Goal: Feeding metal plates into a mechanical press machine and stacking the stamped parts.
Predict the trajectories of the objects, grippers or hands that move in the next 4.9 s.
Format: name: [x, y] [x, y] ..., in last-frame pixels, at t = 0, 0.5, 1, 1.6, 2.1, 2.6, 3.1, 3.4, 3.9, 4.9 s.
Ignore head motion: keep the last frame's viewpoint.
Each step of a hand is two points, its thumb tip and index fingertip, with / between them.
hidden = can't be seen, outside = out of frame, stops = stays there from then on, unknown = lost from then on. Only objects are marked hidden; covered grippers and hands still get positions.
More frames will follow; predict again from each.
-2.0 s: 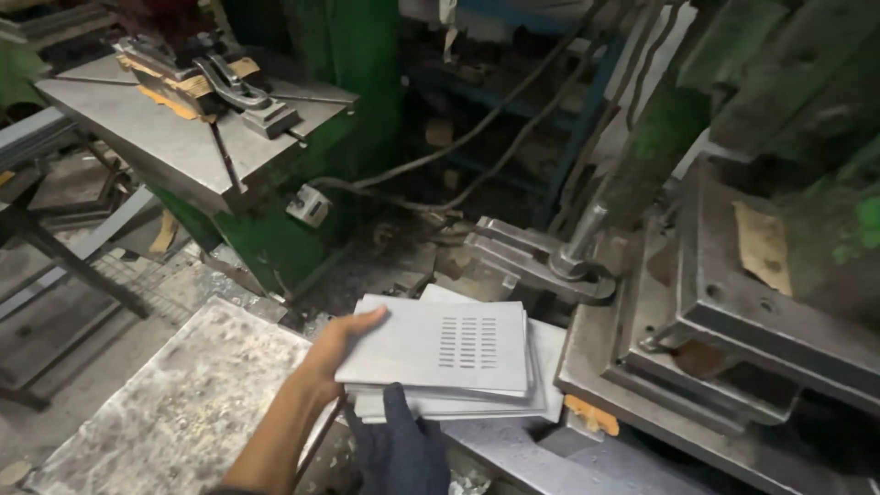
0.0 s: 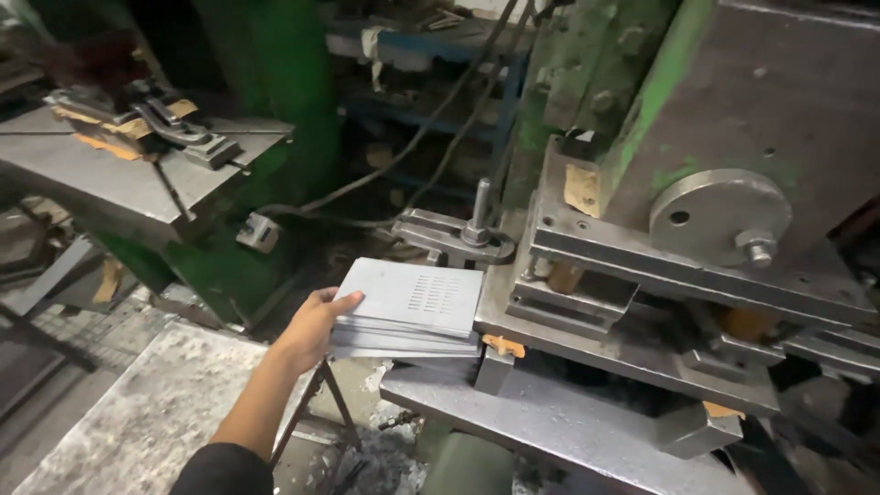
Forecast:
slotted metal plate: [410, 294] [352, 270] [577, 421] [605, 335] hidden hidden hidden [619, 403] [580, 421] [612, 431]
slotted metal plate: hidden hidden [396, 291] [396, 291] [396, 291] [396, 291] [396, 291] [396, 291] [358, 289] [489, 381]
left hand: [356, 295]/[353, 296] [275, 278]/[286, 283] [345, 274]/[316, 268] [343, 289]/[329, 292] [353, 282]/[326, 285] [350, 283]/[321, 287] [354, 279]/[330, 283] [326, 287]/[322, 294] [276, 288]/[290, 296] [359, 320]/[378, 325]

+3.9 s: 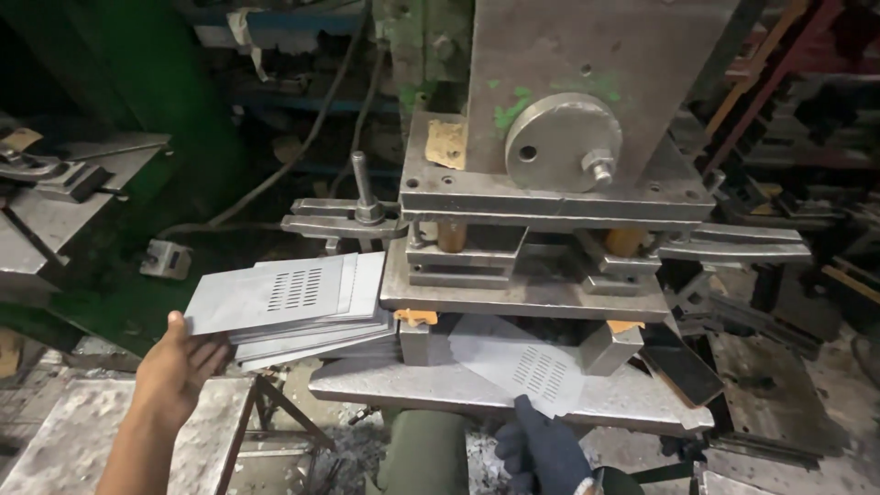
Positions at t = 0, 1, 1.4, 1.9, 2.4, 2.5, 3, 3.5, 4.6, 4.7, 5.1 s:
slotted metal plate: [267, 294] [404, 352] [529, 299] hidden hidden hidden hidden hidden [544, 363] stops
slotted metal plate: hidden [311, 287] [311, 287] [311, 287] [311, 287] [311, 287] [311, 287] [311, 287] [525, 312] [532, 286] hidden
left hand: [180, 315]/[203, 320] [271, 326]/[298, 326] [263, 293]/[241, 307] [266, 293]/[238, 305] [269, 292]/[238, 305] [267, 291]/[235, 304] [264, 290]/[237, 304] [259, 290]/[227, 306] [434, 317]/[452, 323] [447, 296]/[464, 303] [382, 314]/[398, 313]
right hand: [525, 397]/[511, 431] [439, 414]/[436, 377] [572, 323]/[571, 318] [527, 276]/[531, 281] [540, 267]/[545, 278] [539, 265]/[543, 281] [538, 267]/[547, 278] [540, 254]/[534, 248] [512, 371]/[506, 359] [531, 326]/[519, 319] [540, 274]/[543, 280]

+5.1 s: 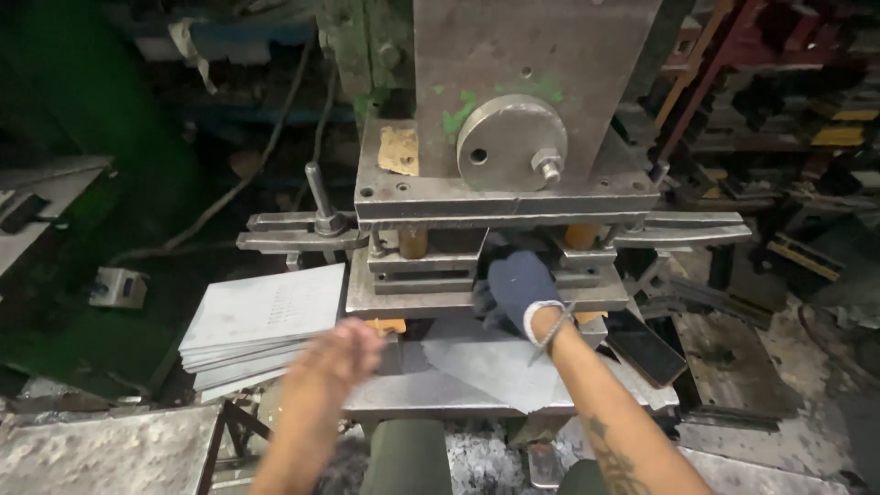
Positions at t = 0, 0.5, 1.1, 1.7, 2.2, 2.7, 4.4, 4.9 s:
slotted metal plate: [265, 307] [265, 307] [265, 307] [265, 307] [265, 307] [233, 324] [267, 310] [261, 310]
left hand: [342, 329]/[359, 327] [214, 320]/[188, 318] [204, 325]/[191, 333] [174, 330]/[180, 342] [179, 344]/[183, 341] [129, 372]/[146, 376] [213, 320]/[226, 319] [183, 328]/[197, 324]
right hand: [501, 276]/[506, 281] [503, 272]/[509, 283] [502, 282]/[509, 285] [490, 283]/[492, 273] [506, 394]/[495, 396] [501, 408]/[488, 433] unknown

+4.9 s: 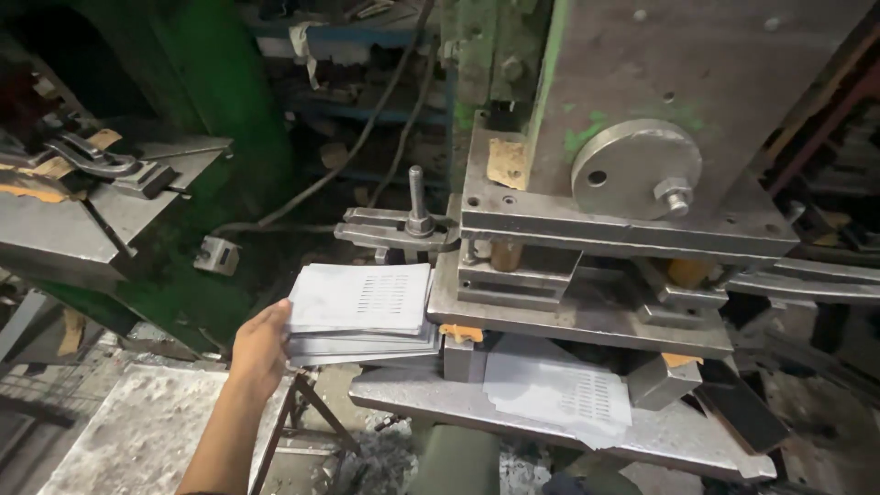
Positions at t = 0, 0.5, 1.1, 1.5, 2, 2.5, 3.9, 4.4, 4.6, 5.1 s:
slotted metal plate: [357, 298] [349, 302] [352, 305] [492, 363] [588, 327] [611, 280] hidden [590, 291] [590, 384] [569, 404]
slotted metal plate: hidden hidden hidden [357, 300] [357, 300] [357, 300] [357, 300] [357, 300] [325, 302] [318, 308]
left hand: [285, 303]/[295, 301] [271, 303]/[279, 313] [268, 306]/[290, 305] [292, 309]/[299, 297] [305, 313]/[303, 299] [303, 311]/[304, 300] [301, 306]/[299, 296] [277, 307]/[286, 306] [251, 311]/[263, 313] [258, 321]/[263, 320]

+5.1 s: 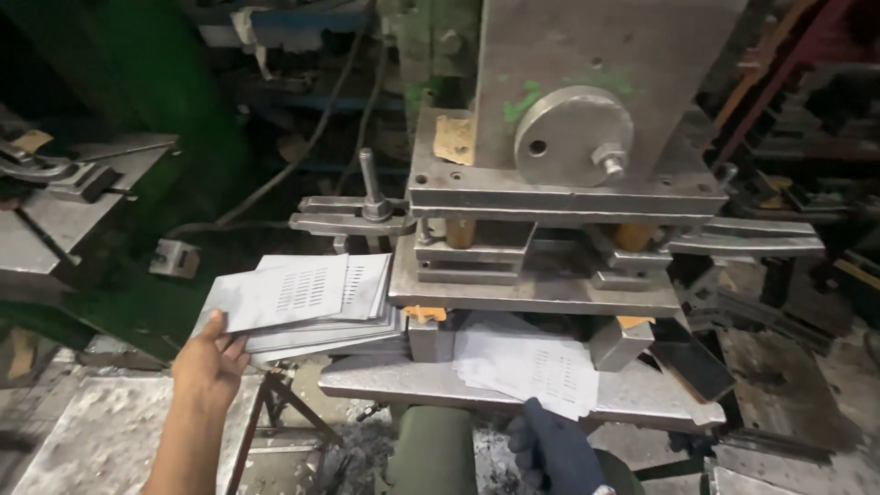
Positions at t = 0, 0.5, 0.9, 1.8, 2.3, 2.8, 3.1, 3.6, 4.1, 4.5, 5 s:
slotted metal plate: [272, 294] [280, 292] [275, 298] [252, 304] [300, 319] [532, 314] [543, 273] hidden hidden hidden [533, 280]
left hand: [215, 316]/[221, 315] [218, 310]/[234, 312] [240, 328]/[253, 316] [199, 330]/[234, 304] [158, 332]/[228, 307] [229, 302]/[232, 302] [244, 302]/[251, 302] [251, 302]/[246, 302] [252, 302]/[251, 298] [252, 301]/[248, 299] [234, 302]/[240, 306]
right hand: [532, 403]/[519, 430] [421, 363]/[409, 380] [340, 337]/[334, 351] [329, 319]/[322, 342] [368, 326]/[356, 346] [601, 357]/[578, 359] [597, 298]/[591, 297] [537, 264]/[538, 276] [547, 267]/[552, 277] [546, 266]/[544, 281] [562, 309]/[541, 321]

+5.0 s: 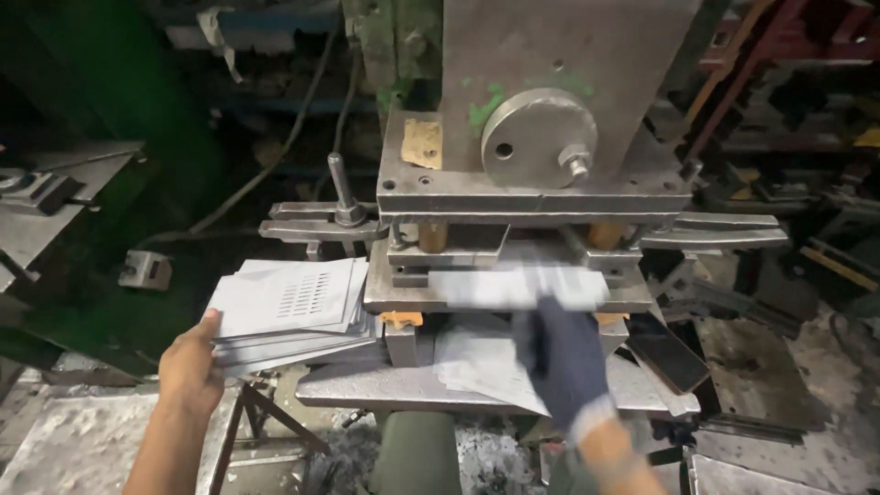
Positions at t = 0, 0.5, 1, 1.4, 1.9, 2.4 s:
slotted metal plate: [517, 286] [513, 370] stops
slotted metal plate: [282, 300] [267, 299] [235, 301] [455, 383] [529, 278] hidden
left hand: [216, 315]/[222, 319] [185, 324]/[199, 329] [148, 326]/[169, 324] [304, 350]/[323, 344] [236, 297]/[245, 315] [231, 281]/[252, 295]
right hand: [547, 313]/[527, 325] [530, 393]/[518, 405] [501, 413]/[492, 439] [470, 418]/[454, 397] [557, 287]/[553, 287] [542, 280]/[538, 280]

